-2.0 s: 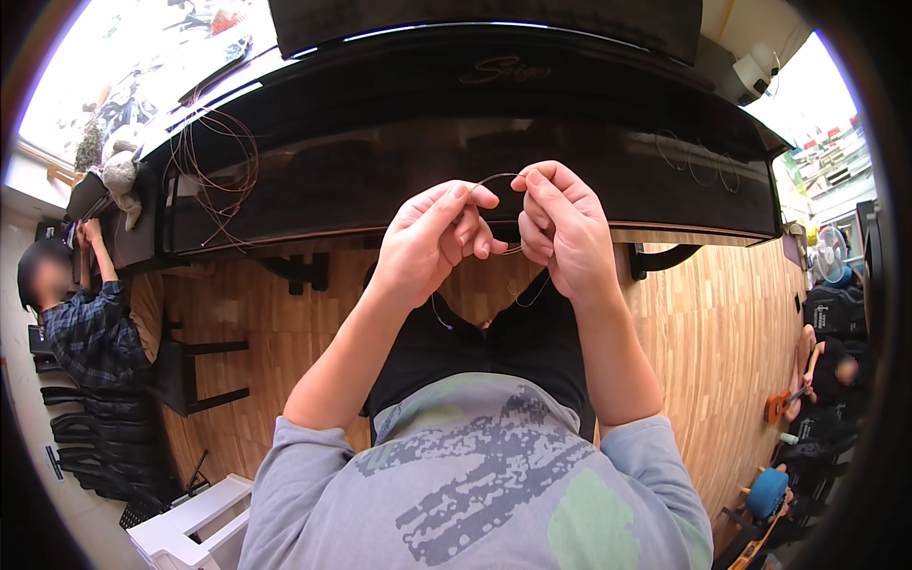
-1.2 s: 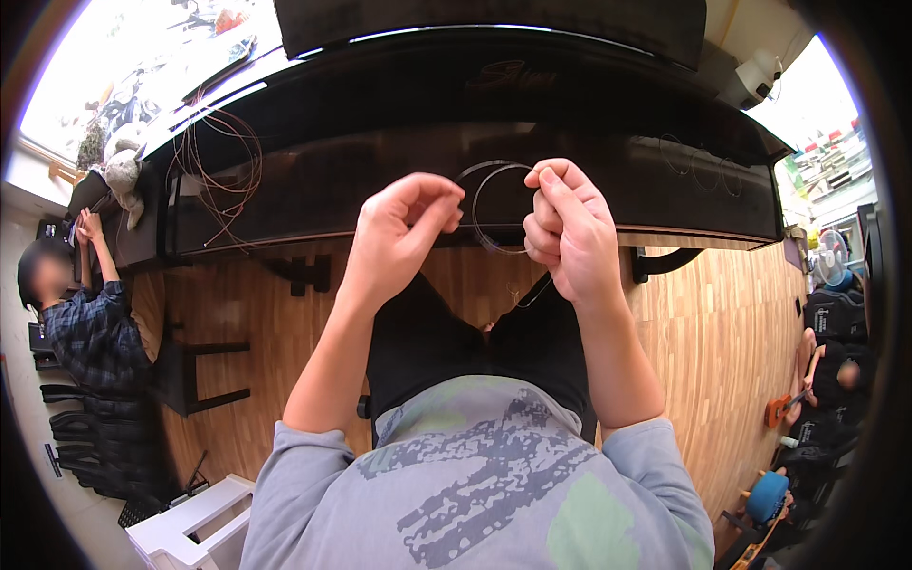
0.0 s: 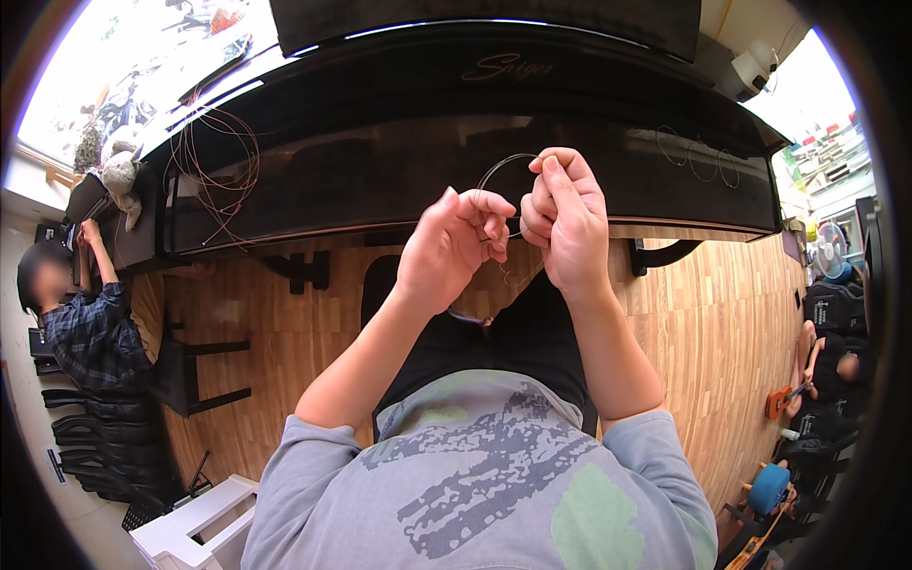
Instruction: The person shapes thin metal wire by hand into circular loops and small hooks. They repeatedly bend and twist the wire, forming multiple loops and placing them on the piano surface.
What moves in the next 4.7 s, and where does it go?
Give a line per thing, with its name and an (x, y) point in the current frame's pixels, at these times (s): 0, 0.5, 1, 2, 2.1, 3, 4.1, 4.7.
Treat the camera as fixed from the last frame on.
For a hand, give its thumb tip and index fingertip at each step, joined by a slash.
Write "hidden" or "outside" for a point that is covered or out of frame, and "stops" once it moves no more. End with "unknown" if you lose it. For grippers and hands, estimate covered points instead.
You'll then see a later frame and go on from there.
thin silver wire with purple ball end: (513, 197) (505, 194) (501, 198) (515, 192) (515, 191) (486, 215) (492, 195) (476, 208)
left hand: (469, 198)/(503, 202) (450, 196)/(476, 192) (458, 199)/(471, 190) (440, 190)/(502, 206) (433, 187)/(501, 205) (458, 171)/(473, 196) (445, 170)/(459, 201) (440, 160)/(448, 194)
right hand: (553, 158)/(540, 165) (557, 158)/(542, 166) (552, 162)/(537, 171) (558, 162)/(545, 167) (559, 161)/(546, 166) (516, 206)/(504, 197) (507, 206)/(510, 188) (525, 198)/(502, 183)

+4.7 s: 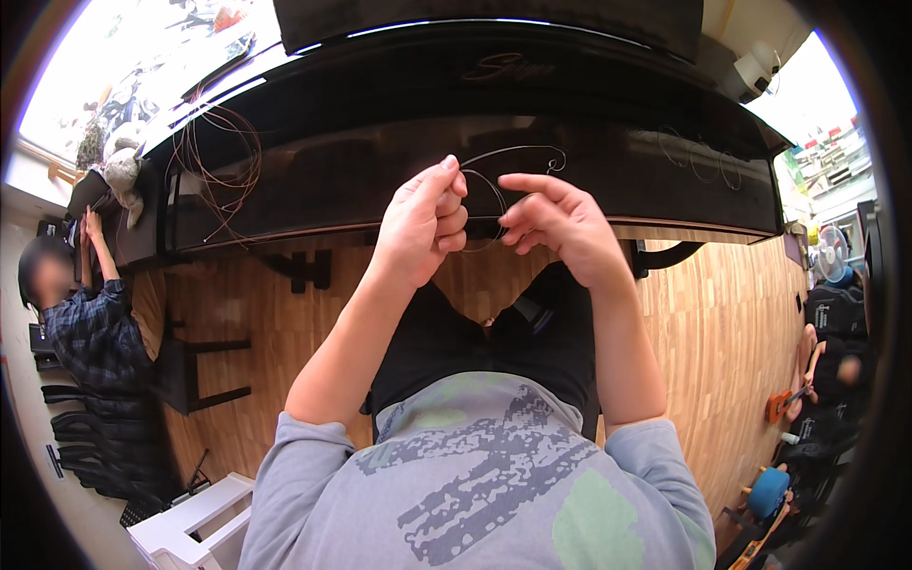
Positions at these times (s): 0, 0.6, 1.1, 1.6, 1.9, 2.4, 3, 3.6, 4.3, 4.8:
thin silver wire with purple ball end: (479, 207) (489, 192) (494, 201) (500, 209) (493, 202) (504, 221) (512, 224) (507, 224) (514, 214) (508, 219)
left hand: (443, 159)/(451, 192) (432, 160)/(452, 185) (452, 166)/(465, 193) (468, 175)/(481, 205) (440, 173)/(458, 194) (477, 182)/(492, 201) (502, 206)/(500, 226) (480, 189)/(492, 209) (440, 178)/(489, 183) (484, 190)/(495, 209)
right hand: (528, 198)/(505, 182) (539, 205)/(530, 193) (528, 199)/(509, 189) (517, 197)/(513, 180) (574, 173)/(548, 168) (526, 189)/(516, 189) (527, 201)/(522, 184) (534, 186)/(522, 181) (557, 188)/(544, 183) (532, 191)/(523, 195)

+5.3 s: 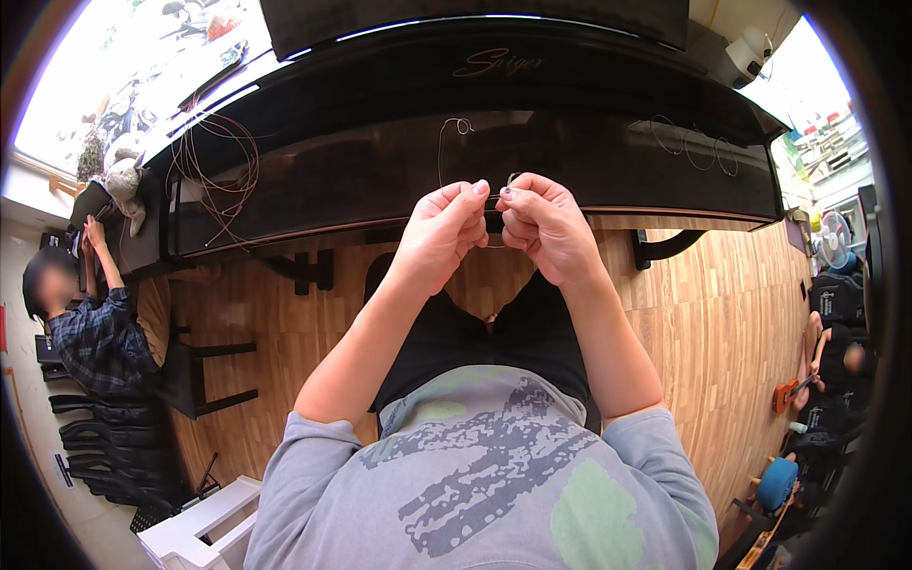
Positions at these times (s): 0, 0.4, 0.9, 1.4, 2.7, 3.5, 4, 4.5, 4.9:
thin silver wire with purple ball end: (493, 218) (492, 203) (496, 206) (498, 207) (482, 217) (475, 227) (474, 227) (491, 229) (488, 227)
left hand: (477, 181)/(469, 211) (456, 178)/(469, 194) (473, 191)/(483, 195) (477, 197)/(437, 150) (461, 189)/(465, 190) (465, 193)/(467, 198) (454, 189)/(475, 204) (469, 204)/(475, 199) (470, 207)/(483, 207)
right hand: (510, 188)/(511, 202) (528, 173)/(528, 162) (525, 188)/(510, 170) (529, 190)/(516, 170) (516, 192)/(498, 183) (502, 201)/(489, 183) (501, 213)/(486, 188) (499, 196)/(493, 187) (499, 194)/(491, 188)

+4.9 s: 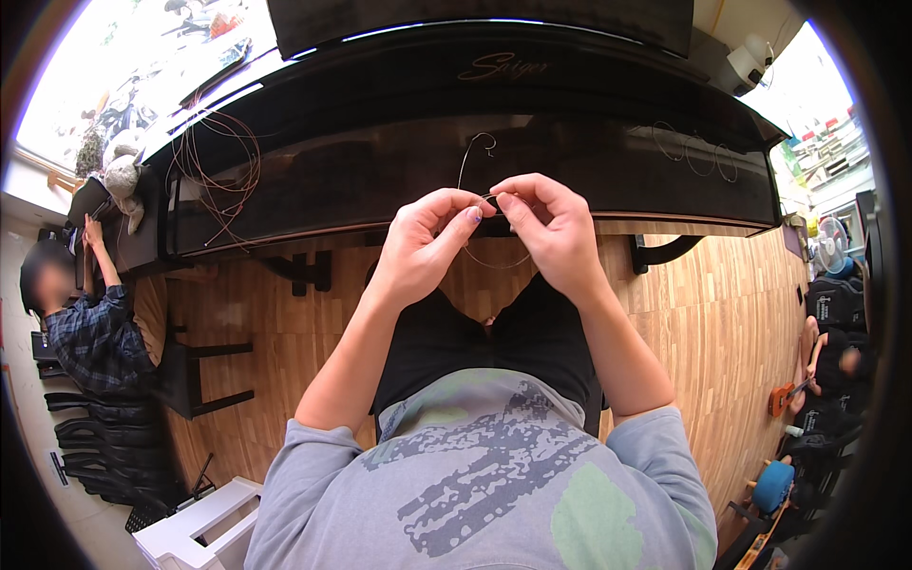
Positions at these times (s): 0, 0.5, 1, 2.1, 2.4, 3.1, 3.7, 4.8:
thin silver wire with purple ball end: (493, 231) (484, 230) (493, 221) (469, 240) (473, 242) (493, 224) (487, 236) (481, 232)
left hand: (476, 211)/(488, 211) (470, 208)/(475, 201) (477, 218)/(476, 194) (458, 199)/(468, 217) (467, 205)/(473, 223) (470, 218)/(475, 205) (477, 217)/(486, 211) (458, 202)/(455, 193)
right hand: (505, 199)/(497, 193) (500, 200)/(501, 189) (504, 183)/(496, 191) (488, 214)/(482, 201) (490, 221)/(482, 209) (504, 192)/(503, 188) (511, 211)/(508, 215) (497, 202)/(483, 206)

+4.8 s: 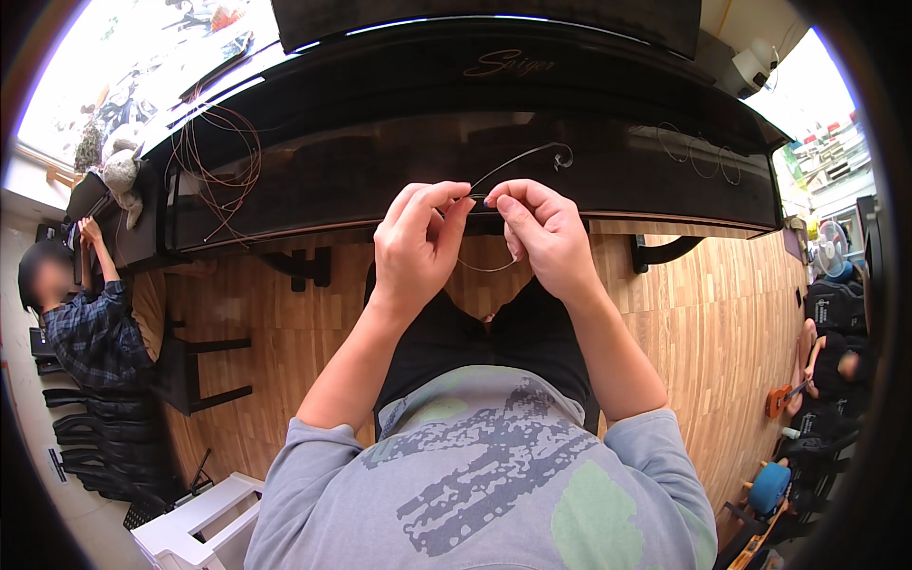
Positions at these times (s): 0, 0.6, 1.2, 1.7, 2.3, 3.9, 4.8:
thin silver wire with purple ball end: (486, 231) (475, 232) (475, 220) (471, 220) (479, 231) (473, 220) (492, 228)
left hand: (463, 200)/(461, 191) (449, 196)/(454, 196) (448, 187)/(450, 183) (446, 180)/(453, 179) (447, 184)/(459, 185) (437, 179)/(449, 178) (467, 208)/(458, 184)
right hand: (502, 201)/(488, 204) (535, 202)/(528, 179) (491, 230)/(498, 227) (495, 214)/(503, 214) (527, 205)/(520, 199) (510, 221)/(519, 211) (525, 209)/(526, 200)

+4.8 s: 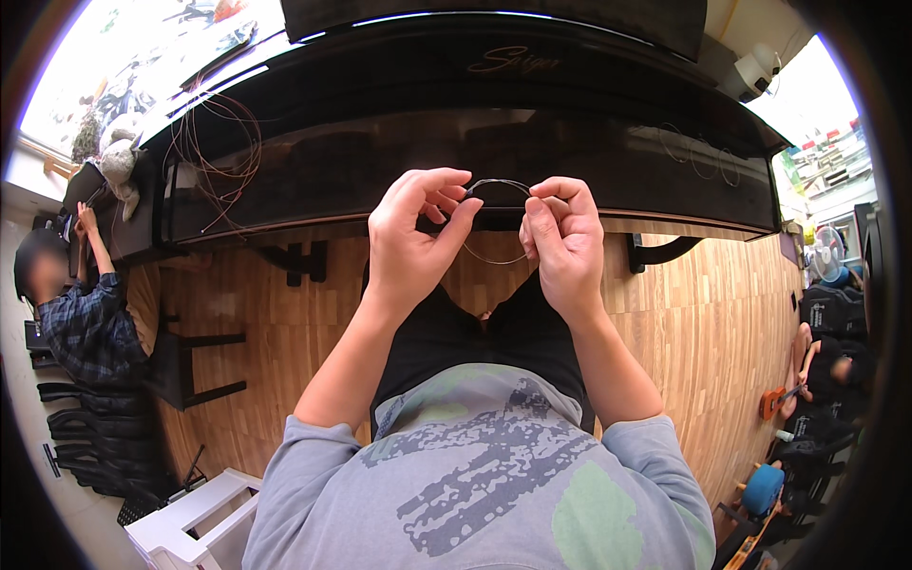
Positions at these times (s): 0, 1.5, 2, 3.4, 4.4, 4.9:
thin silver wire with purple ball end: (497, 221) (485, 223) (488, 232) (499, 245) (484, 234) (487, 231)
left hand: (473, 200)/(464, 176) (464, 190)/(465, 185) (474, 198)/(478, 197) (477, 213)/(482, 215) (450, 193)/(463, 219) (480, 204)/(449, 209)
right hand: (531, 203)/(532, 194) (507, 234)/(513, 226) (500, 229)/(515, 226) (540, 234)/(541, 220) (505, 238)/(506, 205) (514, 239)/(523, 217)

